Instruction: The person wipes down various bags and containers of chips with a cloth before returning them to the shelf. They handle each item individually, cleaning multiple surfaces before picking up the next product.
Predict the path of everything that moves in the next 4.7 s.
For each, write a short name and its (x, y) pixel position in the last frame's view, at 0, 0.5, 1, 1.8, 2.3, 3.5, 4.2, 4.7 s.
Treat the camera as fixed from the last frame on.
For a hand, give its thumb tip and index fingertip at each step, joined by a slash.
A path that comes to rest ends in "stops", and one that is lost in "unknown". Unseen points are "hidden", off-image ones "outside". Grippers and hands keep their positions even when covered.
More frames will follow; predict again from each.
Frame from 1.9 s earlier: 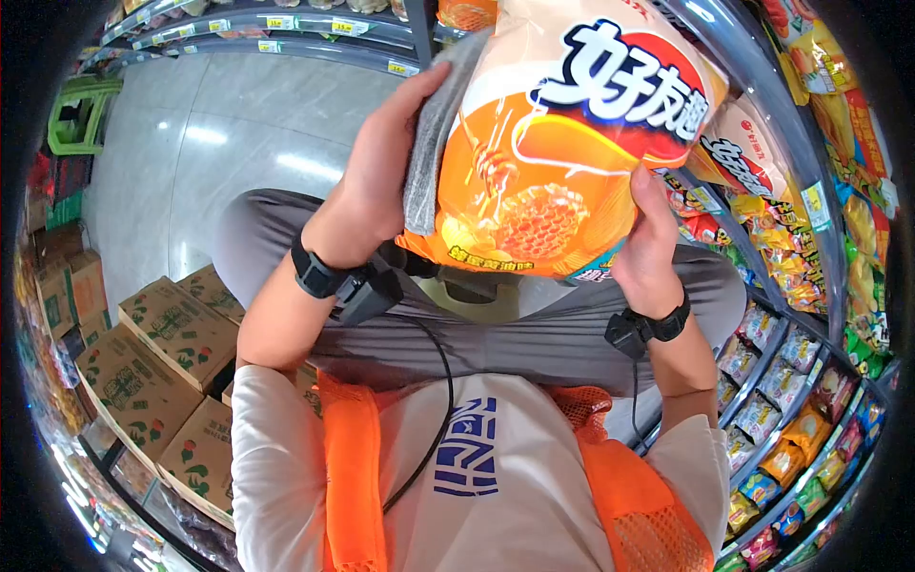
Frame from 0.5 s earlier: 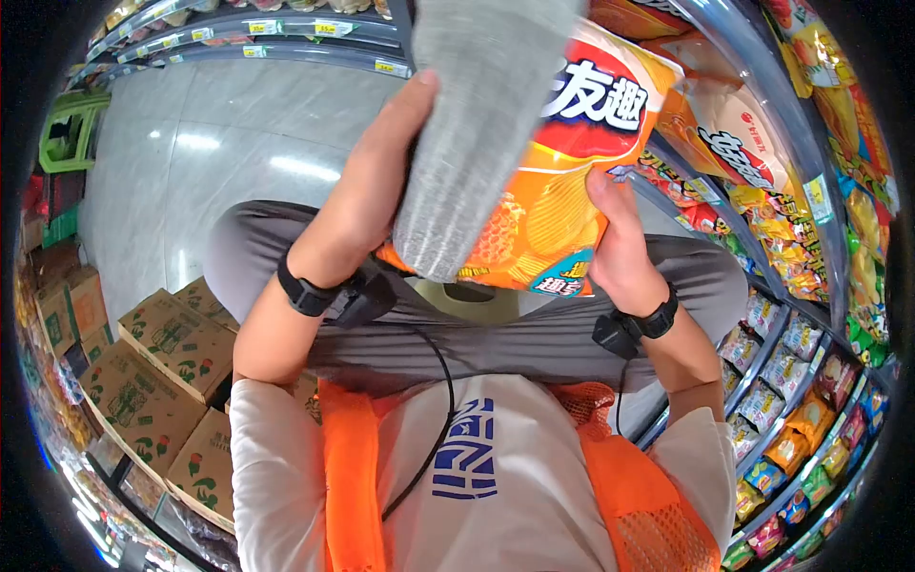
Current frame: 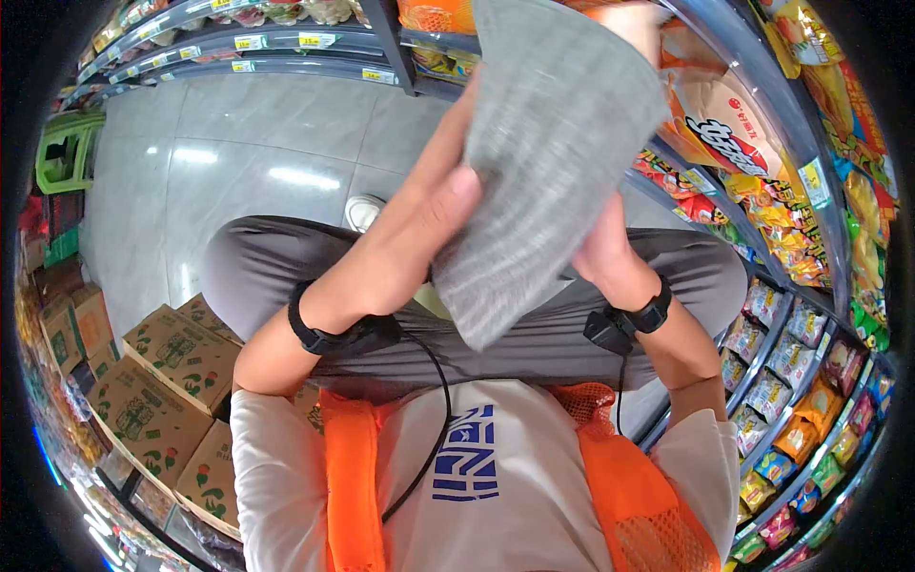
orange and cream chip bag: (629, 36) (660, 131) (606, 150) (538, 201) (493, 230) (518, 179) (582, 118) (600, 79)
gray striped cloth: (543, 164) (586, 191) (514, 147) (461, 152) (384, 99) (429, 90) (455, 100) (478, 49)
left hand: (478, 177)/(489, 90) (525, 225)/(493, 107) (484, 144)/(433, 83) (423, 99)/(457, 102) (358, 74)/(396, 73) (437, 112)/(491, 113) (542, 181)/(518, 133) (585, 123)/(560, 80)
right hand: (588, 150)/(544, 139) (597, 170)/(541, 156) (620, 143)/(565, 122) (592, 185)/(533, 150) (587, 173)/(507, 166) (568, 171)/(575, 93) (631, 115)/(639, 95) (642, 128)/(672, 95)

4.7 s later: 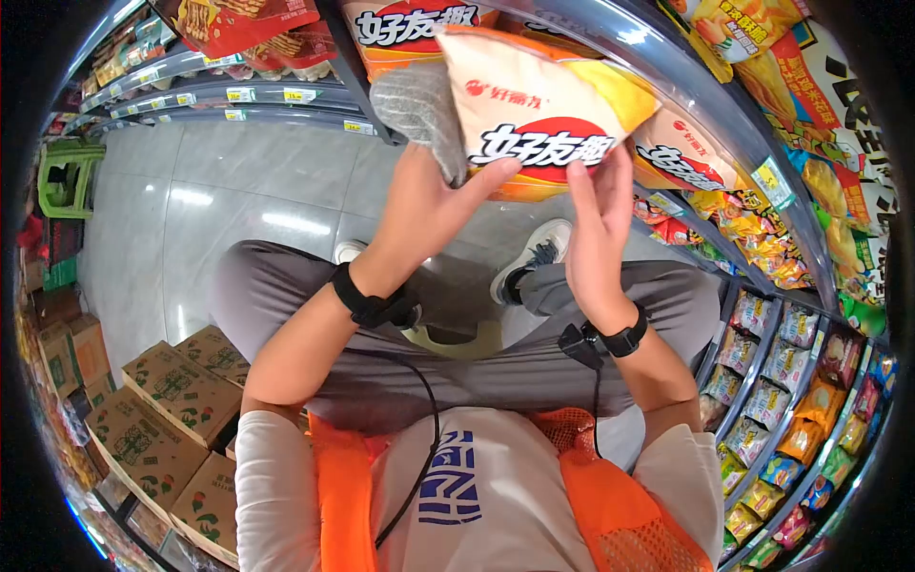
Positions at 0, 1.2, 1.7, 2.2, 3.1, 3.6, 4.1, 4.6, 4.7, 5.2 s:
orange and cream chip bag: (540, 122) (580, 96) stops
orange and cream chip bag: (679, 154) (679, 154) (679, 154) (679, 154) (679, 154) (671, 151) (681, 177) (687, 247) (677, 258) (659, 263)
gray striped cloth: (422, 112) (418, 99) (321, 107) (258, 113) (419, 130) (480, 143) (513, 140) (513, 135) (512, 137) (508, 149)
left hand: (518, 168)/(497, 130) (476, 114)/(466, 101) (382, 97)/(387, 93) (312, 114)/(322, 82) (457, 137)/(455, 144) (519, 191)/(509, 169) (542, 192)/(536, 162) (542, 183)/(538, 156) (543, 184)/(538, 157) (535, 199)/(532, 172)
right hand: (575, 164)/(608, 127) (593, 186)/(636, 134) (456, 457)/(462, 455) outside (760, 211)/(755, 191) (759, 194)/(753, 178) (753, 243)/(750, 232) (777, 287)/(772, 282) (771, 295)/(768, 289) (762, 297)/(758, 283)

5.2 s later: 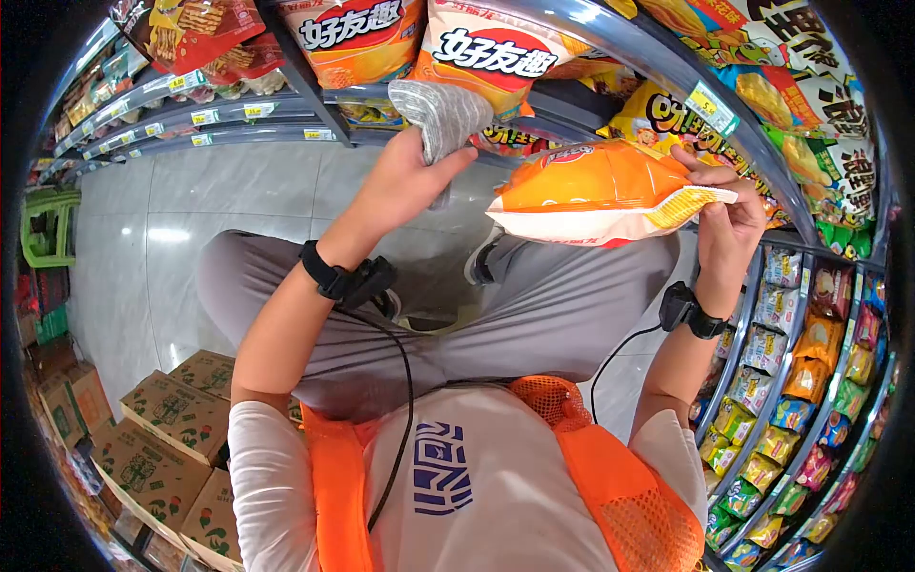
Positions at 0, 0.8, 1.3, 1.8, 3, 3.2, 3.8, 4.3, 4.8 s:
orange and cream chip bag: (600, 193) (544, 179) (439, 133) (433, 145) (395, 100) (399, 106) (393, 251) (422, 204) (478, 118)
gray striped cloth: (440, 117) (376, 120) (317, 235) (332, 264) (379, 181) (372, 186) (326, 154) (274, 163) (374, 137)
left hand: (471, 156)/(467, 136) (373, 114)/(409, 105) (299, 148)/(356, 125) (334, 186)/(383, 182) (412, 314)/(402, 183) (401, 269)/(408, 182) (307, 203)/(241, 103) (331, 316)/(279, 236) (394, 229)/(405, 153)
right hand: (713, 204)/(706, 193) (684, 147)/(683, 146) outside (462, 110)/(478, 32) (459, 160)/(416, 150) (451, 156)/(408, 155) (390, 245)/(393, 147) (394, 226)/(381, 172) (420, 198)/(425, 143)

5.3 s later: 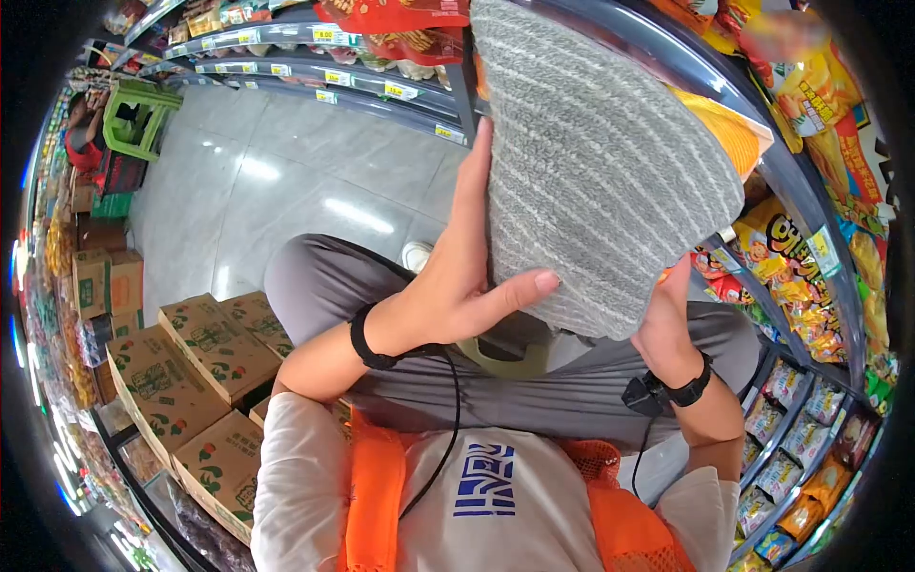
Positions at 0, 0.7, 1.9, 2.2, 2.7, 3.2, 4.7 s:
orange and cream chip bag: (708, 143) (663, 196) (576, 234) (554, 234) (667, 191) (572, 244) (744, 232)
gray striped cloth: (593, 186) (503, 190) (421, 154) (406, 182) (456, 266) (410, 246) (557, 182)
left hand: (553, 281)/(488, 126) (465, 197)/(463, 138) (414, 156)/(460, 134) (410, 198)/(463, 172) (486, 241)/(529, 205) (471, 216)/(509, 174) (541, 142)/(566, 120)
right hand: (615, 268)/(646, 207) (590, 305)/(624, 203) (608, 318)/(624, 216) (587, 336)/(606, 228) (702, 286)/(752, 218) (619, 306)/(571, 255) (748, 251)/(753, 230)

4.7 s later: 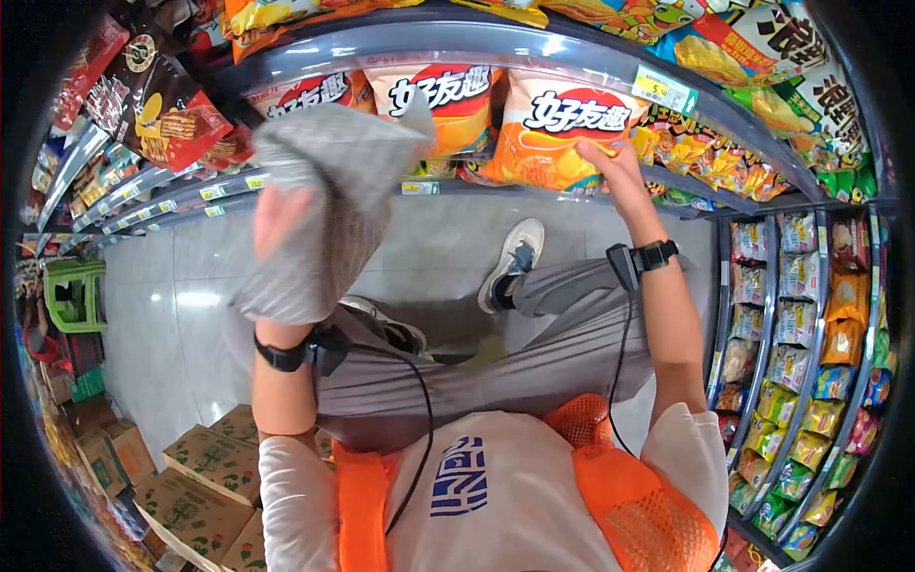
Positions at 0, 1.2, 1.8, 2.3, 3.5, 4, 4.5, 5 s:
gray striped cloth: (326, 200) (444, 202) (465, 259) (501, 231) (502, 236) (401, 210) (372, 227) (325, 257)
left hand: (291, 183)/(314, 153) (459, 183)/(448, 147) (479, 247)/(479, 202) (517, 185)/(521, 175) (511, 233)/(509, 208) (409, 220)/(389, 200) (377, 240)/(390, 236) (290, 252)/(319, 233)
right hand: (581, 142)/(584, 122) (545, 171)/(561, 175) (529, 190)/(531, 190) (590, 184)/(592, 175) (523, 212)/(525, 194) (428, 245)/(431, 214) (364, 235)/(373, 219) (340, 321)/(337, 314)

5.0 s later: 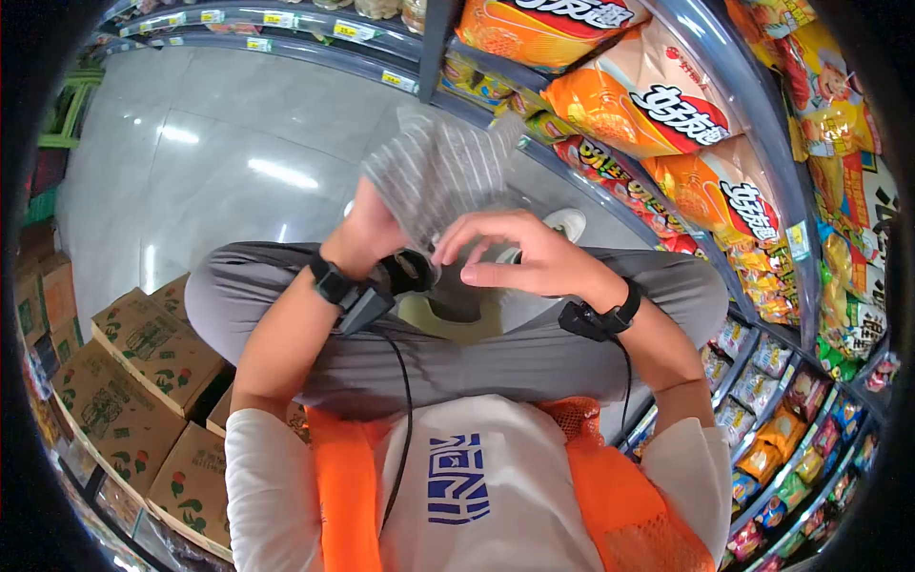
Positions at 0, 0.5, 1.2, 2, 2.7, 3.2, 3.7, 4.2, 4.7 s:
gray striped cloth: (440, 172) (387, 164) (407, 232) (429, 224) (372, 165) (508, 246) (493, 245) (481, 243) (463, 195)
yellow corn snack pack: (548, 129) (548, 129) (558, 131) (561, 139) (556, 178) (579, 248) (618, 221) (633, 183) (662, 184)
left hand: (396, 142)/(446, 139) (300, 183)/(341, 154) (340, 205)/(378, 170) (387, 223)/(416, 183) (360, 230)/(381, 180) (541, 285)/(555, 213) (523, 287)/(541, 211) (472, 261)/(483, 213) (455, 242)/(478, 223)
right hand: (466, 278)/(455, 263) (541, 166)/(564, 155) (554, 132)/(558, 124) (560, 150)/(579, 129) (562, 198)/(566, 167) (551, 272)/(552, 225) (635, 207)/(618, 191) (674, 183)/(654, 151) (621, 222)/(609, 162)

